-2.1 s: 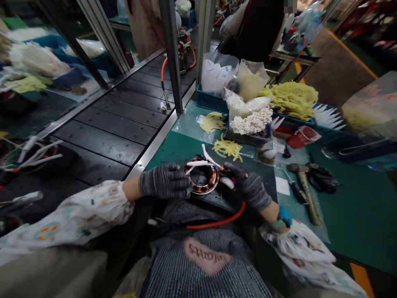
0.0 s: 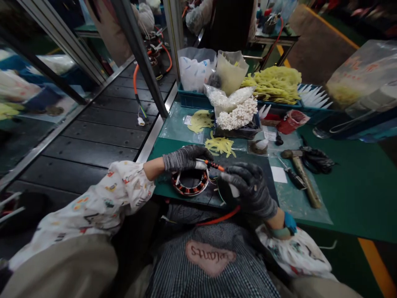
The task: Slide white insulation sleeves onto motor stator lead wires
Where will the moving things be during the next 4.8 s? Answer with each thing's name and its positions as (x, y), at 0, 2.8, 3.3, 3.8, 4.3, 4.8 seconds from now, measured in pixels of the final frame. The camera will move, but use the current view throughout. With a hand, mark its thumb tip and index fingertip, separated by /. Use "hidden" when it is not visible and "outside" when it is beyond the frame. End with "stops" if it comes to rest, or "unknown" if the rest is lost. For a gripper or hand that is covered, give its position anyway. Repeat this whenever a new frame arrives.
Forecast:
motor stator with orange cable: (190, 177) (190, 178) (187, 182) (191, 186) (195, 192) (197, 189)
green curved circuit board: hidden (217, 169) (183, 182) (190, 193) hidden hidden
left hand: (208, 167)/(212, 163) (194, 196)/(196, 187) (179, 203)/(184, 199) (195, 198)/(201, 162) unknown
right hand: (229, 183)/(218, 176) (217, 173)/(212, 173) (189, 186)/(183, 181) (196, 196)/(189, 191) (198, 208)/(186, 208) (209, 212)/(197, 211)

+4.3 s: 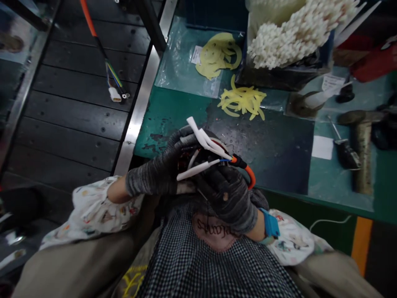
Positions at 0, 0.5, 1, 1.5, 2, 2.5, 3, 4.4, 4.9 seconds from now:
motor stator with orange cable: (202, 164) (204, 165) (213, 167) (224, 165) (233, 168) (208, 138) (207, 136) (211, 139) (210, 138)
green curved circuit board: hidden hidden hidden (206, 174) (222, 173) (214, 153) (221, 147) stops
right hand: (204, 182)/(190, 181) (218, 188)/(202, 189) (216, 174)/(227, 142) (231, 174)/(228, 157) (235, 174)/(228, 164) (221, 141)/(209, 134) (296, 81)/(294, 73) outside unknown

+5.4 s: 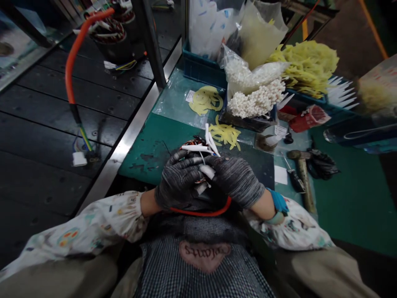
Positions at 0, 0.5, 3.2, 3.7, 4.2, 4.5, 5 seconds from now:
motor stator with orange cable: (198, 164) (199, 167) (195, 159) (196, 158) (196, 158) (193, 157) (193, 160)
thin white cable tie: hidden hidden (213, 181) (206, 182) (200, 182) (197, 183) (195, 178)
left hand: (207, 181)/(210, 175) (209, 180)/(209, 175) (195, 175)/(192, 170) (194, 176)/(190, 170) (194, 178)/(193, 169) stops

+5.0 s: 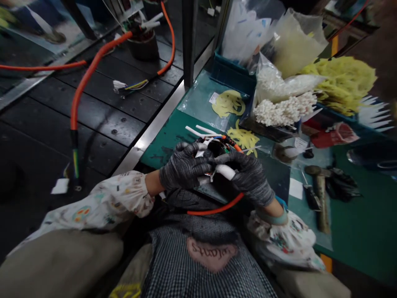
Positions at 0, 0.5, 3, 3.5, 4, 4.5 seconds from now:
motor stator with orange cable: (212, 159) (213, 159) (215, 182) (233, 184) (247, 181) (245, 173)
green curved circuit board: hidden hidden (214, 187) (236, 186) (248, 181) (245, 177)
thin white cable tie: hidden hidden (249, 199) (266, 196) hidden hidden
thin white cable tie: (212, 176) (214, 177) (216, 215) (230, 212) (244, 211) (248, 206)
small white glue bottle: (292, 152) (292, 152) (228, 202) (252, 204) (270, 197) (277, 191)
left hand: (208, 176)/(213, 168) (209, 175)/(213, 167) (204, 184)/(215, 165) (232, 183)/(243, 163) (270, 167)/(252, 159) (270, 153)/(251, 153)
right hand: (218, 164)/(215, 161) (217, 165)/(215, 162) (219, 203)/(220, 189) (240, 202)/(239, 192) (257, 192)/(256, 188) (268, 188)/(266, 185)

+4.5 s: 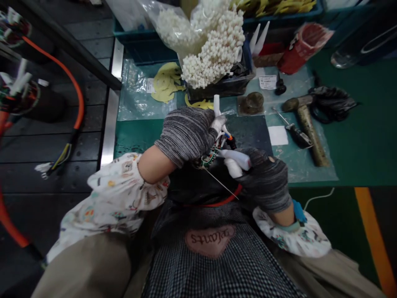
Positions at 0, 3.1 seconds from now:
motor stator with orange cable: (208, 152) outside
left hand: (219, 119)/(208, 127) (82, 178)/(82, 164)
right hand: (232, 158)/(235, 153) (242, 117)/(237, 101)

